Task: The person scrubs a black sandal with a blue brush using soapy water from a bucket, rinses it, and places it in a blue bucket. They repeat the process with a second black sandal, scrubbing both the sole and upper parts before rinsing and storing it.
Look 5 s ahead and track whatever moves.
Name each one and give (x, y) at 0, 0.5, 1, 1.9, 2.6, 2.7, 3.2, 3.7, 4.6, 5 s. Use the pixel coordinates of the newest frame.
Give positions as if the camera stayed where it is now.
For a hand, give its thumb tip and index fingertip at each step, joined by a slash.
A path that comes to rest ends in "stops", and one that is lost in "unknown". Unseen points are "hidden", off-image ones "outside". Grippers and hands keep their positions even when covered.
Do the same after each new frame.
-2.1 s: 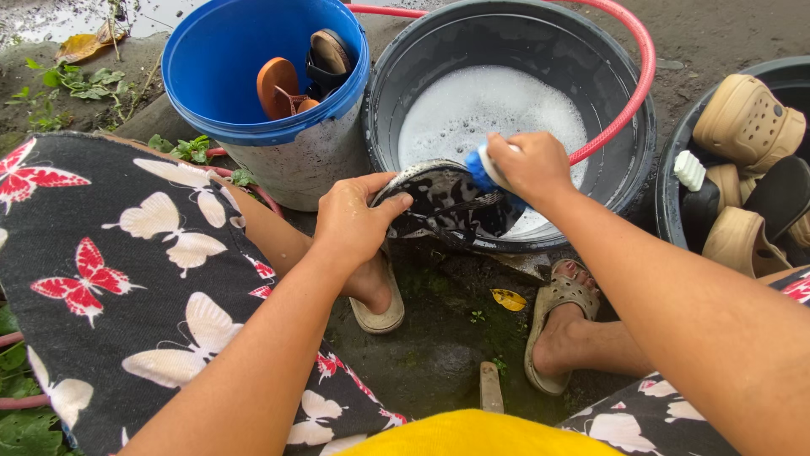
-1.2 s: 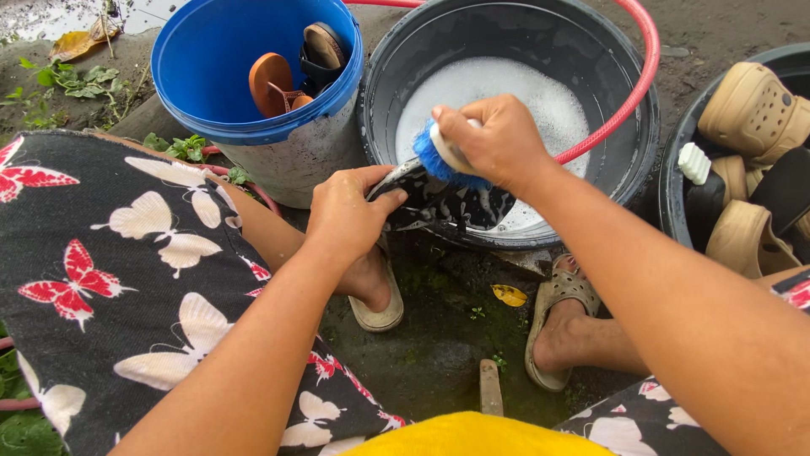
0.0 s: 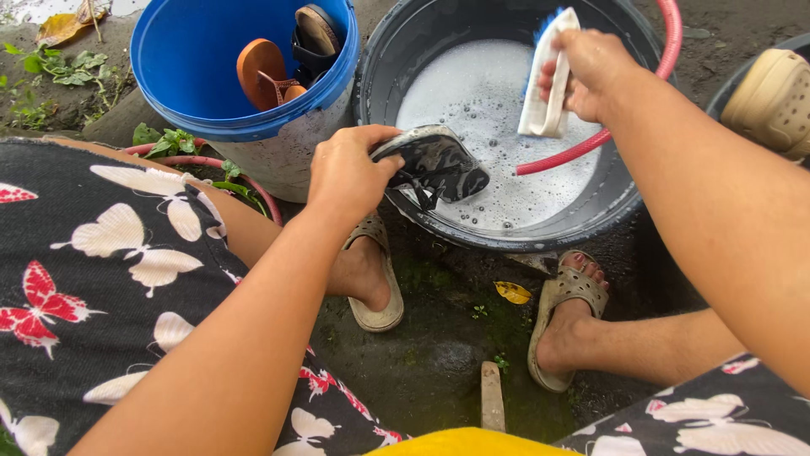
black sandal: (433, 165) (439, 144) (452, 147) (461, 152) (471, 146) (467, 148) (464, 164) (460, 161) (450, 140) (455, 144)
white scrub brush with blue bristles: (547, 73) (538, 183) (486, 105) (503, 98) (514, 86) (513, 89) (463, 110) (453, 105) (518, 132) (492, 78)
left hand: (399, 160)/(400, 131) (404, 134)/(415, 109) (435, 136)/(431, 117) (457, 138)/(452, 113) (462, 137)/(465, 109) (464, 135)/(463, 106) (457, 146)/(457, 125) (449, 140)/(440, 129) (423, 136)/(423, 105) (447, 137)/(450, 100)
right hand: (564, 48)/(559, 52) (527, 171)/(523, 172) (497, 54)/(506, 95) (506, 58)/(523, 94) (502, 47)/(525, 78) (501, 50)/(526, 80) (478, 82)/(505, 101) (460, 75)/(484, 99) (531, 92)/(530, 131) (478, 33)/(494, 73)

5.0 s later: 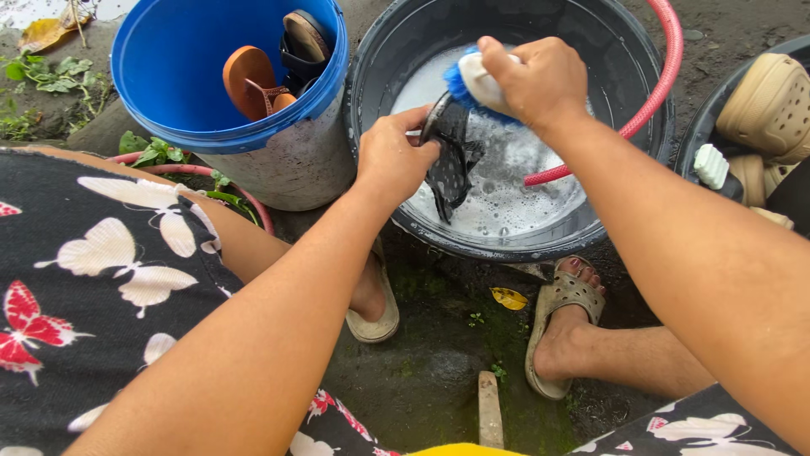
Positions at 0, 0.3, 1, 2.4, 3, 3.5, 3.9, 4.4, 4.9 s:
black sandal: (445, 152) (454, 166) (459, 164) (439, 160) (437, 165) (433, 162) (439, 170) (434, 173) (424, 162)
white scrub brush with blue bristles: (481, 85) (466, 97) (524, 173) (506, 164) (499, 160) (489, 150) (462, 113) (441, 107) (521, 172)
left hand: (436, 145)/(439, 107) (442, 151)/(442, 120) (442, 161)/(430, 120) (437, 146)/(422, 120) (438, 152)/(425, 127) (431, 150)/(419, 130) (429, 153)/(418, 132) (426, 150)/(412, 126) (405, 134)/(386, 131)
right hand: (466, 39)/(484, 79) (458, 58)/(470, 88) (523, 187)/(522, 174) (524, 116)/(521, 154) (519, 100)/(517, 138) (513, 103)/(506, 141) (477, 63)/(481, 107) (467, 60)/(470, 105) (508, 176)/(519, 181)

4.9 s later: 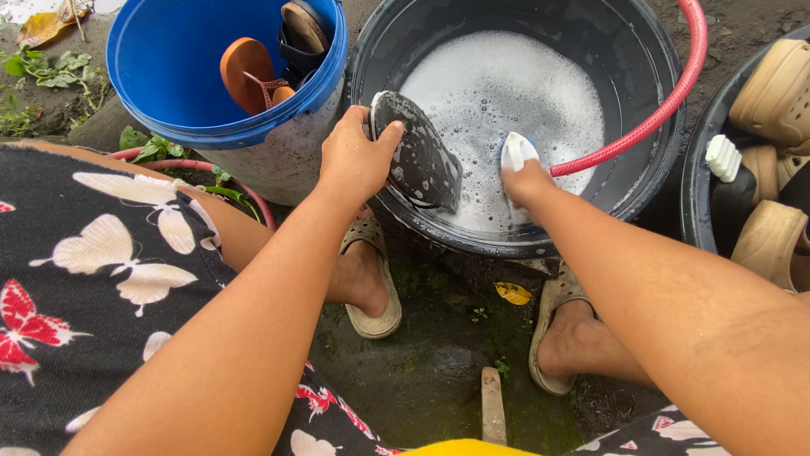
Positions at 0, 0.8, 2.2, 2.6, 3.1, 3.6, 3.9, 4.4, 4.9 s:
black sandal: (419, 155) (447, 151) (415, 152) (394, 136) (391, 144) (407, 156) (394, 157) (391, 149) (395, 148)
white scrub brush with blue bristles: (518, 165) (480, 105) (441, 150) (423, 203) (426, 182) (434, 149) (431, 161) (435, 186) (434, 203)
left hand: (399, 127)/(380, 124) (438, 113)/(443, 107) (391, 102)/(419, 125) (378, 101)/(369, 102) (386, 116)/(379, 114) (399, 128)/(383, 121) (383, 129)/(377, 126) (376, 128)/(374, 124) (376, 127)/(369, 123)
right hand: (505, 168)/(517, 174) (465, 85)/(477, 97) (435, 147)/(459, 138) (412, 190)/(436, 181) (414, 176)/(434, 163) (416, 152)/(444, 138) (423, 156)/(440, 153) (426, 182)/(442, 175) (428, 198)/(440, 189)

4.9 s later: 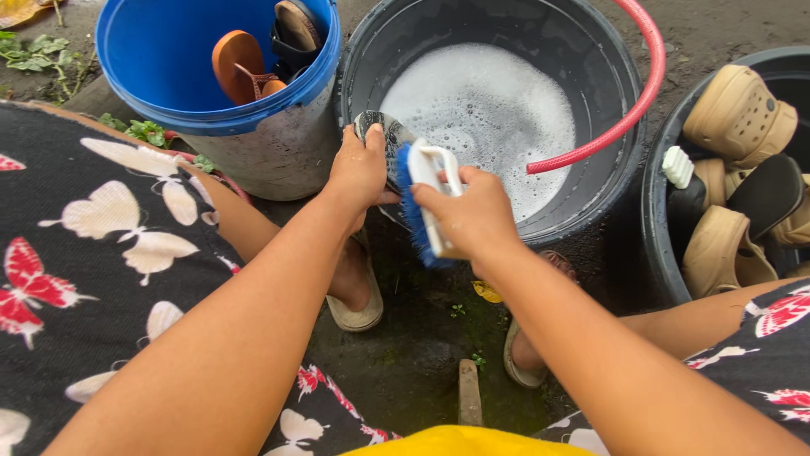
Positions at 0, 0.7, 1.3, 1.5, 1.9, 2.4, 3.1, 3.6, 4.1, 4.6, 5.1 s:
black sandal: (391, 149) (398, 177) (414, 176) (407, 168) (390, 166) (396, 177) (401, 180) (402, 184) (398, 183) (400, 186) (400, 189)
white scrub brush with blue bristles: (428, 203) (450, 185) (512, 187) (544, 189) (436, 163) (448, 188) (441, 168) (466, 201) (459, 205) (458, 191) (435, 174)
left hand: (374, 128)/(366, 124) (366, 148)/(369, 150) (374, 150)/(380, 150) (368, 144)/(372, 145) (360, 141)/(366, 143) (375, 155)/(366, 147) (388, 167)/(374, 151) (376, 162)/(366, 162) (371, 163)/(367, 166) (372, 164)/(369, 164) (379, 169)/(374, 165)
right hand: (422, 197)/(433, 190) (436, 179)/(452, 173) (502, 189)/(525, 171) (553, 179)/(569, 174) (439, 157)/(444, 151) (431, 178)/(442, 171) (423, 164)/(435, 149) (441, 196)/(460, 187) (436, 208)/(452, 189) (436, 191)/(453, 181) (413, 169)/(429, 159)

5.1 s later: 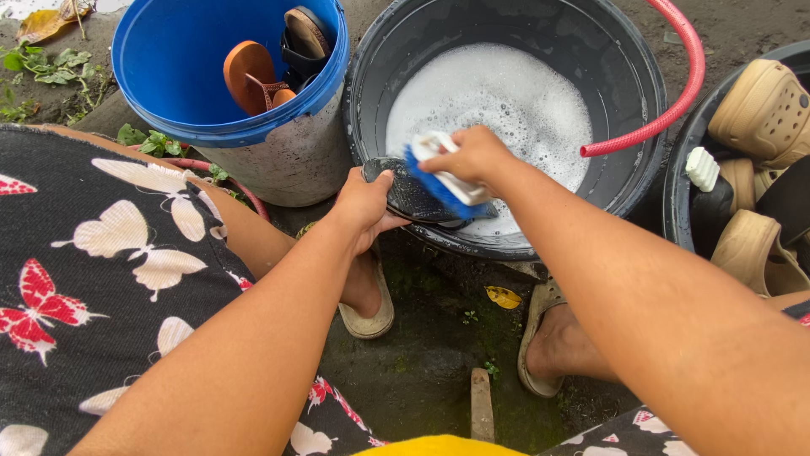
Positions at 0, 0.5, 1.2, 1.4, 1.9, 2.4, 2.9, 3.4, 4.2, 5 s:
black sandal: (410, 193) (420, 191) (396, 199) (427, 194) (423, 196) (422, 196) (421, 193) (447, 164) (417, 262) (373, 266)
white scrub brush with blue bristles: (447, 176) (485, 193) (425, 185) (498, 205) (490, 196) (477, 189) (505, 205) (481, 207) (535, 189) (430, 219)
left hand: (389, 172)/(384, 168) (390, 171)/(386, 169) (396, 174)/(392, 170) (393, 173)/(390, 170) (393, 176)/(392, 172) (394, 176)/(389, 174) (391, 171)/(401, 170) (439, 187)/(440, 185) (430, 262)/(406, 220) (398, 250)/(377, 241)
right hand: (424, 172)/(440, 160) (460, 194)/(478, 174) (423, 179)/(444, 164) (473, 200)/(501, 191) (464, 192)/(495, 192) (454, 186)/(473, 176) (478, 203)/(499, 189) (486, 144)/(481, 162) (507, 187)/(532, 177) (419, 226)/(448, 191)

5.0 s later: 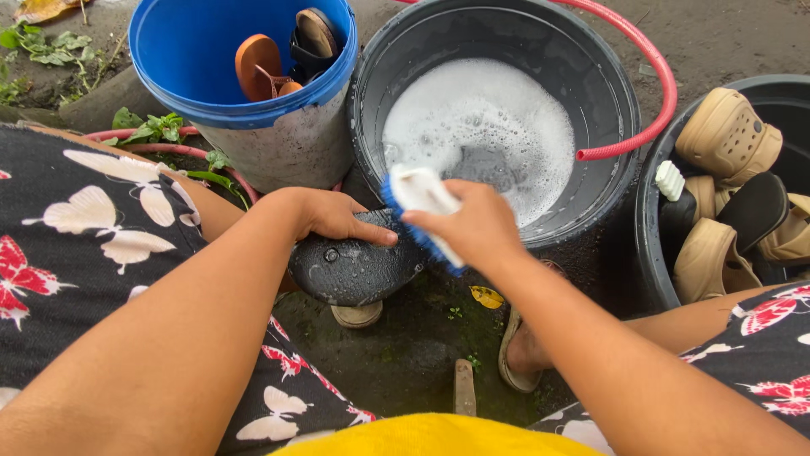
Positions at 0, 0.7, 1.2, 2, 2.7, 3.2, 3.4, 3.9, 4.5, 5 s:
black sandal: (367, 260) (388, 252) (383, 251) (378, 268) (393, 254) (397, 246) (389, 247) (382, 248) (378, 257) (395, 255)
white scrub brush with blue bristles: (424, 215) (478, 200) (473, 220) (424, 214) (499, 209) (492, 194) (480, 169) (475, 207) (451, 201) (490, 207)
left hand: (393, 243)/(371, 237) (401, 245)/(370, 232) (399, 241)/(375, 238) (400, 255)/(370, 237) (407, 243)/(374, 237) (407, 234)/(374, 235) (402, 234)/(371, 237) (401, 235)/(370, 234) (399, 243)/(363, 228) (405, 244)/(372, 237)
right hand: (415, 221)/(442, 191) (457, 196)/(482, 192) (454, 223)/(482, 202) (409, 219)/(437, 196) (475, 209)/(500, 199) (490, 178)/(497, 196) (479, 142)/(486, 173) (445, 207)/(472, 189) (426, 202)/(456, 195) (463, 201)/(493, 202)

